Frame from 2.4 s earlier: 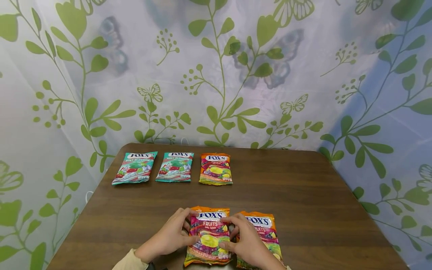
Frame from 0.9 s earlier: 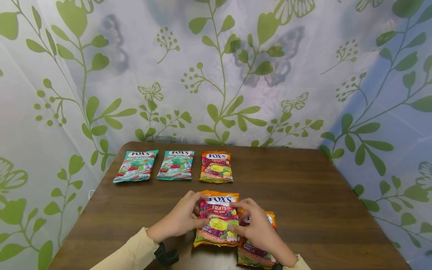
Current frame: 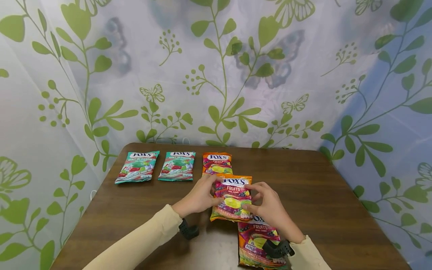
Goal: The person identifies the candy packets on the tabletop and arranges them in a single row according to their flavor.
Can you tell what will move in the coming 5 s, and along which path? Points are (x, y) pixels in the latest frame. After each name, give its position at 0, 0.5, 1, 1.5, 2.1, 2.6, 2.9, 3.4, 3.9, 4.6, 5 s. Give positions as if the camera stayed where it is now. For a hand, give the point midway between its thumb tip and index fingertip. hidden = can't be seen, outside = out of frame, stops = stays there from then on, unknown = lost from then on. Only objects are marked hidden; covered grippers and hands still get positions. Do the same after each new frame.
orange Fox's Fruits candy packet: (232, 198) (238, 189) (245, 182) (249, 177) (251, 170) stops
left hand: (226, 192) (233, 183) (239, 177) (244, 171) (248, 167) stops
right hand: (247, 197) (253, 188) (259, 183) (263, 178) (265, 172) (265, 171) (266, 171) (266, 171) (267, 172) (268, 172) (272, 167)

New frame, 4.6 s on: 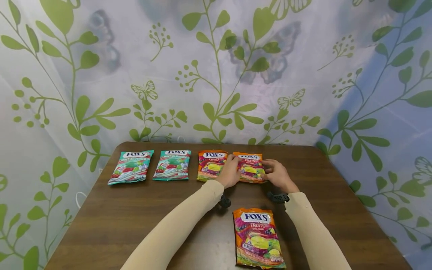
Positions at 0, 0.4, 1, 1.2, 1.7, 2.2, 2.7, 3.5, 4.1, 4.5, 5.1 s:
left hand: (245, 166) (247, 164) (244, 169) (244, 174) (243, 187) (241, 199) (242, 211) (244, 224) (245, 229) (247, 231) (248, 235)
right hand: (265, 169) (269, 164) (269, 175) (268, 182) (267, 196) (268, 208) (274, 215) (276, 226) (276, 228) stops

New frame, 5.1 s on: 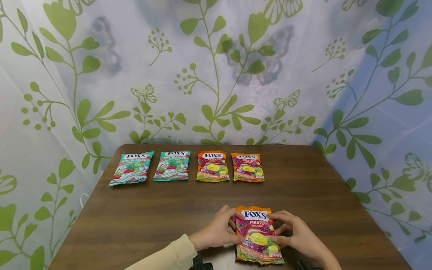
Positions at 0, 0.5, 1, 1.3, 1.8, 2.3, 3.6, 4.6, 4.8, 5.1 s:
orange Fox's Fruits candy packet: (258, 235) (258, 235) (258, 234) (259, 234) (262, 231) (265, 224) (276, 199) (281, 184) (283, 182) (284, 178)
left hand: (247, 232) (248, 233) (249, 231) (250, 231) (253, 227) (256, 220) (268, 196) (273, 181) (275, 179) (278, 178)
right hand: (272, 227) (272, 228) (272, 227) (273, 227) (276, 224) (278, 218) (290, 195) (295, 181) (297, 179) (299, 177)

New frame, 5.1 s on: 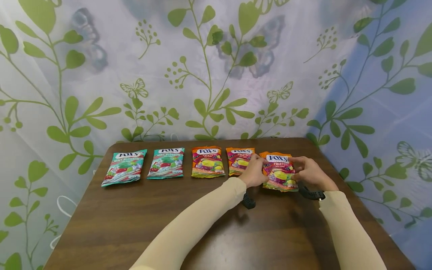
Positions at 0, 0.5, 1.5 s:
orange Fox's Fruits candy packet: (279, 172) (280, 169) (279, 162)

